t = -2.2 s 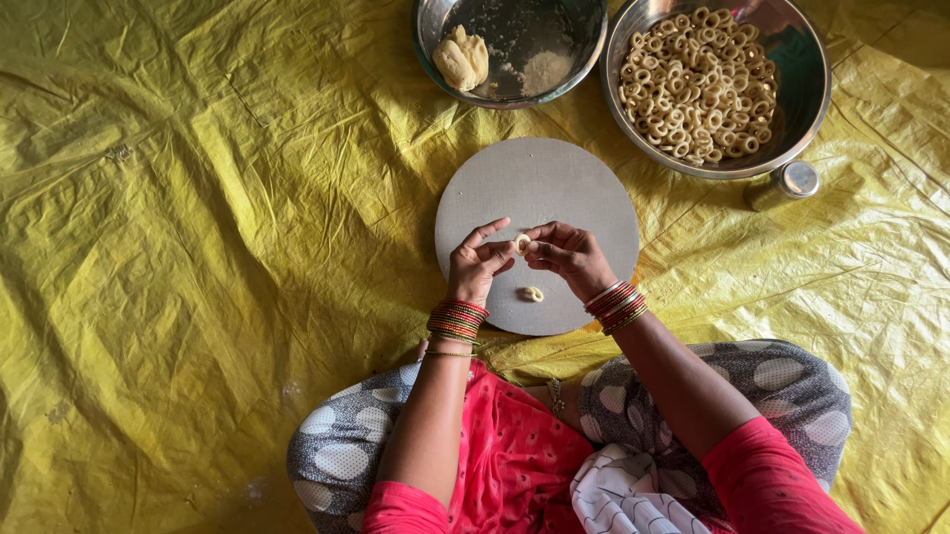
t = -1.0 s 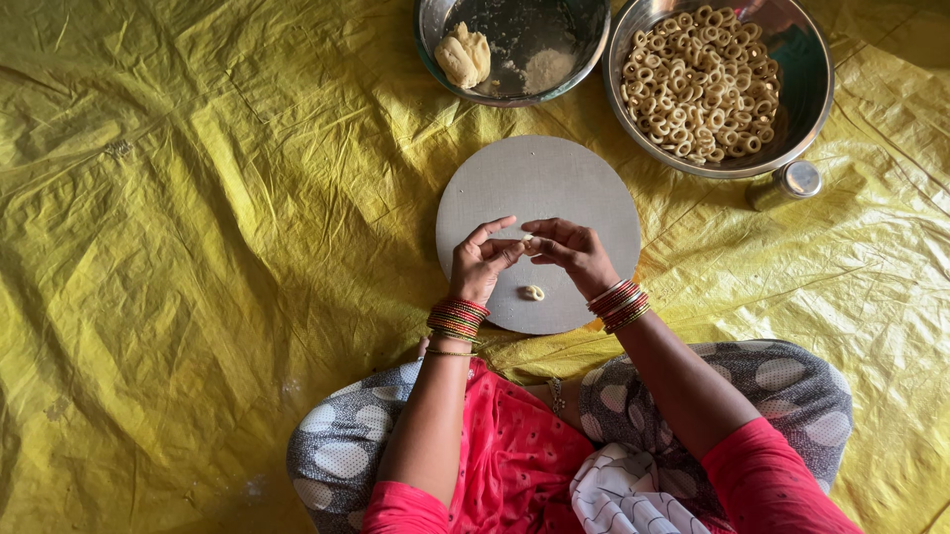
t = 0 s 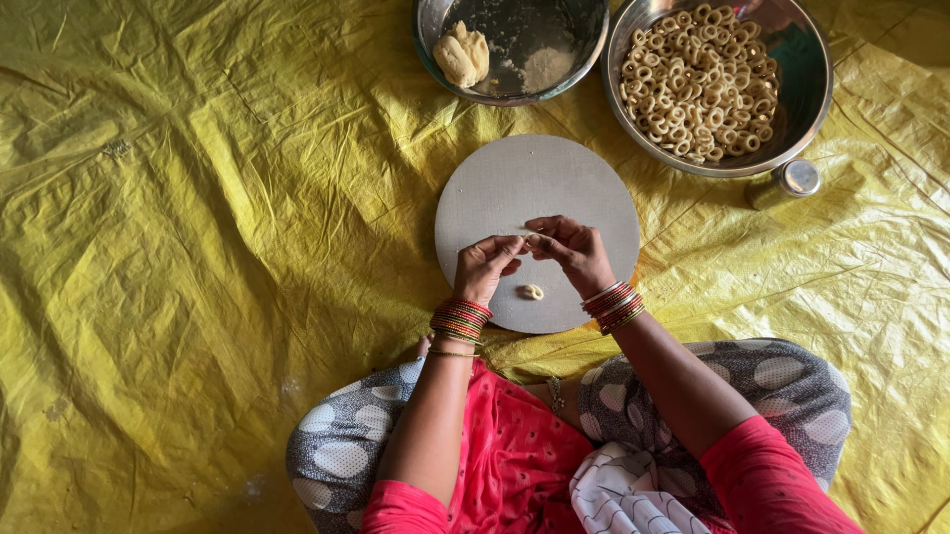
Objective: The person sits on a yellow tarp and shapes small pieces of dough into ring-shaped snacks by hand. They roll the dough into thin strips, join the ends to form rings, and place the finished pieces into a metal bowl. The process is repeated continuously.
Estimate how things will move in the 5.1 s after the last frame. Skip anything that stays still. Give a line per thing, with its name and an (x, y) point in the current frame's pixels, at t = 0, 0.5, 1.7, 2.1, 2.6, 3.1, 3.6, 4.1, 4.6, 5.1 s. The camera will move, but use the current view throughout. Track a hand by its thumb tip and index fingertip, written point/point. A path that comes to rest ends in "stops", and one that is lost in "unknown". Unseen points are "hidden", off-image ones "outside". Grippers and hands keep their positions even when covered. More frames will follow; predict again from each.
right hand: (537, 238)/(529, 228) (545, 231)/(540, 230) (532, 252)/(528, 240) (535, 248)/(524, 234) (534, 250)/(528, 235) (530, 254)/(526, 240) (531, 253)/(526, 240) (532, 252)/(529, 239) (528, 256)/(525, 238) (536, 251)/(530, 240)

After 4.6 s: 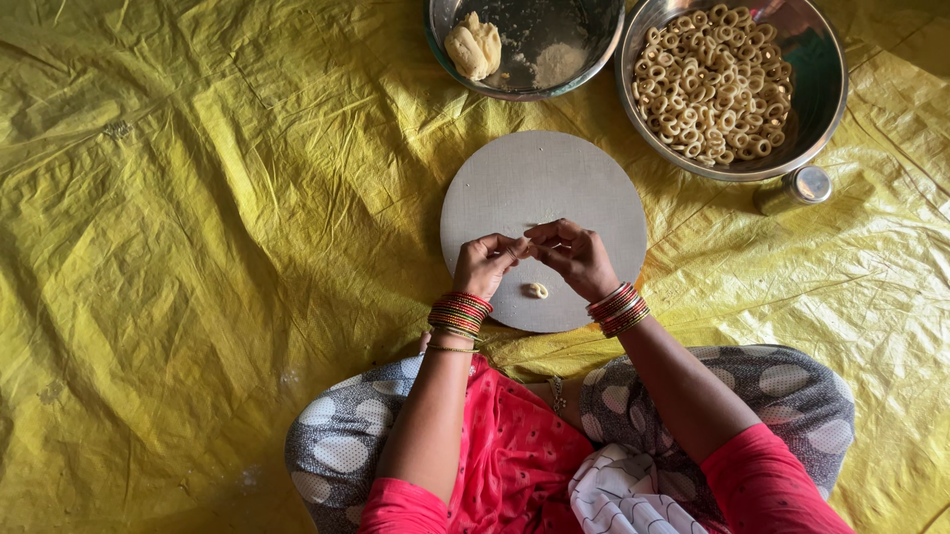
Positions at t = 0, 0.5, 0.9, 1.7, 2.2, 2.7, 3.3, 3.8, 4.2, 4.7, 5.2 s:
thin dough strip: hidden hidden hidden (568, 234) (560, 235) (554, 241) (541, 241) (530, 239) stops
left hand: (524, 242)/(520, 256) (520, 240)/(522, 242) (525, 245)/(521, 228) (520, 239)/(515, 229) (518, 246)/(516, 237) (514, 243)/(514, 232) (521, 249)/(527, 249) (517, 241)/(522, 229) (523, 238)/(523, 224) (527, 241)/(526, 216) (524, 244)/(533, 218)
right hand: (533, 253)/(530, 234) (540, 248)/(535, 237) (539, 247)/(534, 236) (668, 171)/(670, 155) (568, 242)/(571, 234) (557, 246)/(556, 238) (554, 238)/(547, 228) (550, 244)/(547, 235) (539, 256)/(537, 247) stops

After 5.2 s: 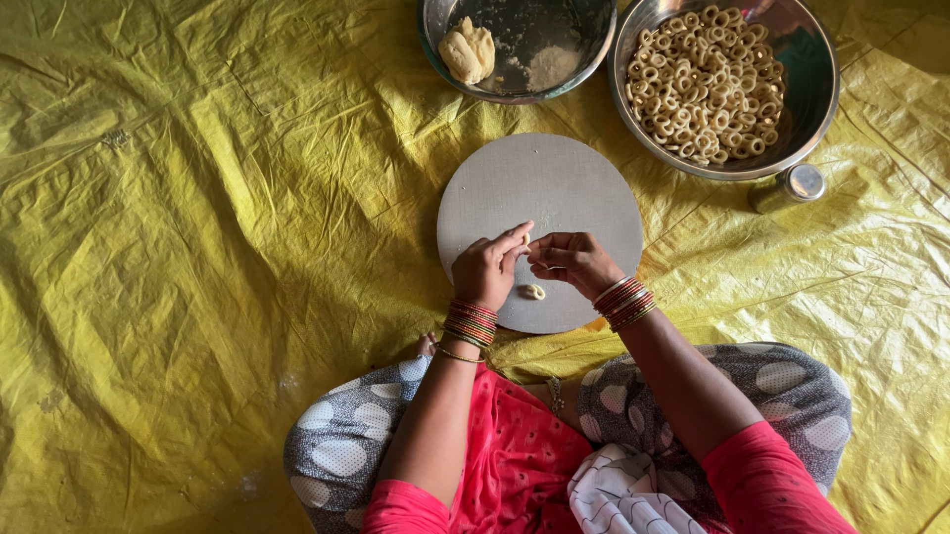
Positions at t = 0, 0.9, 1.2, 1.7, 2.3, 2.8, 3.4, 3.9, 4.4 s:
left hand: (520, 245)/(529, 219) (502, 243)/(496, 210) (524, 249)/(509, 221) (527, 252)/(517, 224) (519, 245)/(520, 224) (529, 254)/(524, 230) (526, 251)/(521, 228) (525, 248)/(514, 222) (531, 256)/(518, 218)
right hand: (539, 252)/(531, 252) (547, 242)/(544, 233) (554, 242)/(550, 221) (550, 240)/(547, 222) (543, 239)/(528, 236) (542, 242)/(532, 240) (541, 242)/(533, 241) (546, 238)/(538, 231) (538, 251)/(533, 244)

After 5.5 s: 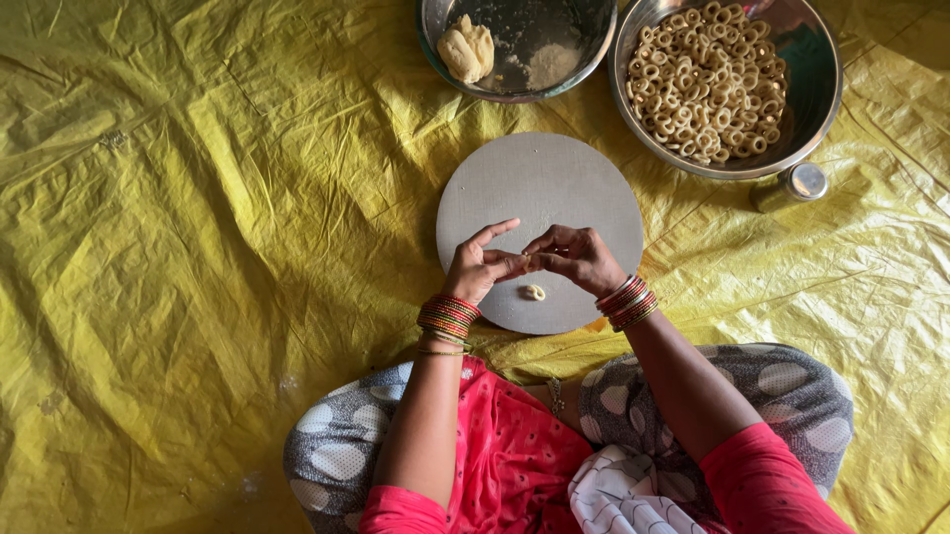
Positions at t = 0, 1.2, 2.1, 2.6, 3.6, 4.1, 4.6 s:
small dough piece: (533, 292) (533, 292) (533, 292) (529, 296) hidden hidden (551, 265)
left hand: (522, 261)/(516, 221) (519, 244)/(503, 211) (502, 251)/(490, 226) (529, 287)/(527, 287) (480, 280)/(455, 221) (461, 253)/(454, 228) (461, 249)/(451, 229)
right hand: (537, 261)/(529, 253) (539, 248)/(531, 237) (571, 232)/(565, 227) (561, 242)/(558, 236) (519, 288)/(514, 282) (563, 271)/(555, 240) (552, 209)/(590, 154)

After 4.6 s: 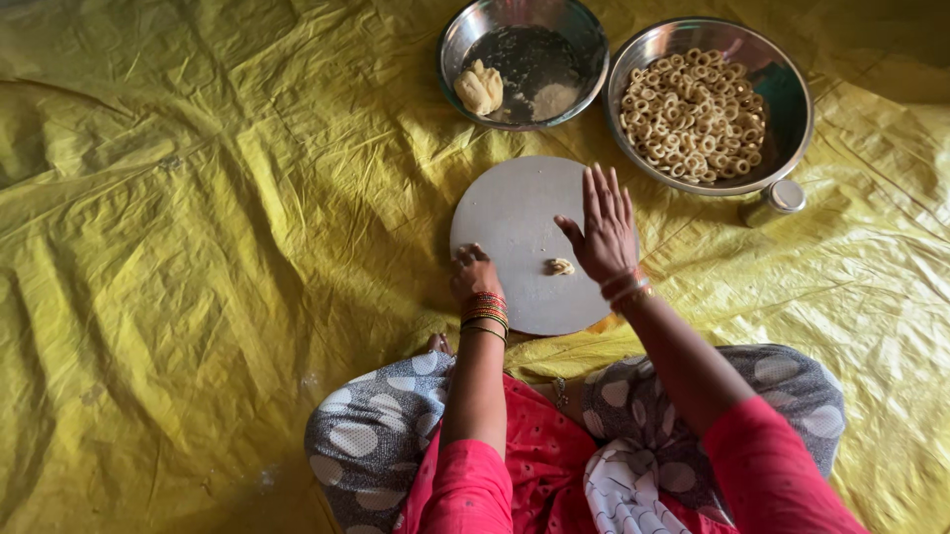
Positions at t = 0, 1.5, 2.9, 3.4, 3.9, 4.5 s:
small dough piece: (558, 267) (595, 252) hidden hidden hidden (581, 273)
left hand: (477, 265)/(468, 247) (479, 269)/(474, 264) (485, 277)/(487, 287) (489, 275)/(487, 284) (485, 277)/(487, 284) (499, 280)/(491, 284)
right hand: (558, 217)/(589, 170) (599, 219)/(639, 189) (535, 245)/(565, 199) (508, 288)/(515, 233) (522, 261)/(540, 212) (512, 274)/(550, 230)

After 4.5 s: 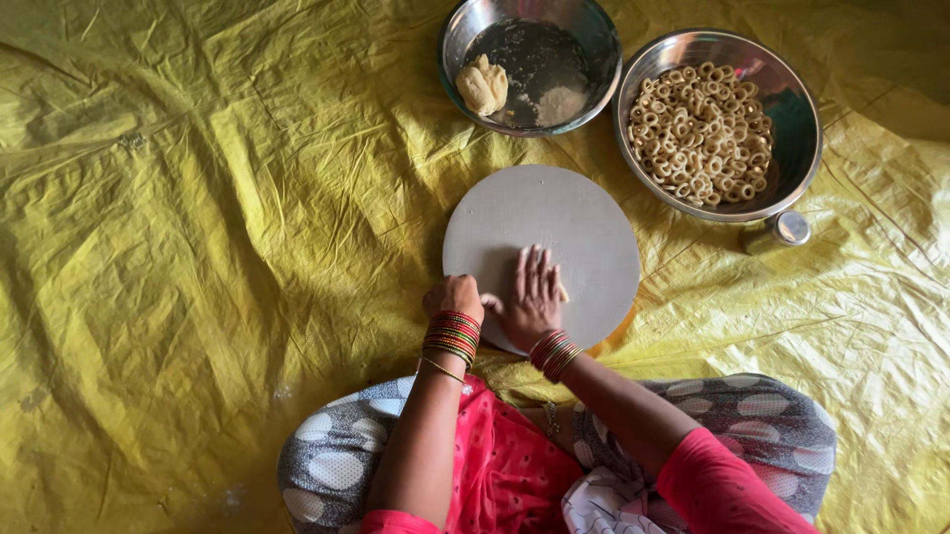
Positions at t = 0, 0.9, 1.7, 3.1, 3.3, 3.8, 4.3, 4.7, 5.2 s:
left hand: (477, 296)/(469, 299) (461, 293)/(462, 296) (477, 302)/(478, 302) (476, 320)/(466, 308) (479, 326)/(473, 330) (482, 324)/(472, 320) (485, 332)/(473, 322) (474, 322)/(471, 325) (477, 336)/(476, 336)
right hand: (491, 288)/(533, 245) (587, 229)/(642, 210) (490, 297)/(513, 247) (526, 341)/(532, 311) (525, 341)/(532, 309) (526, 349)/(525, 308) (501, 293)/(510, 267) (490, 272)/(495, 237) (520, 358)/(526, 323)

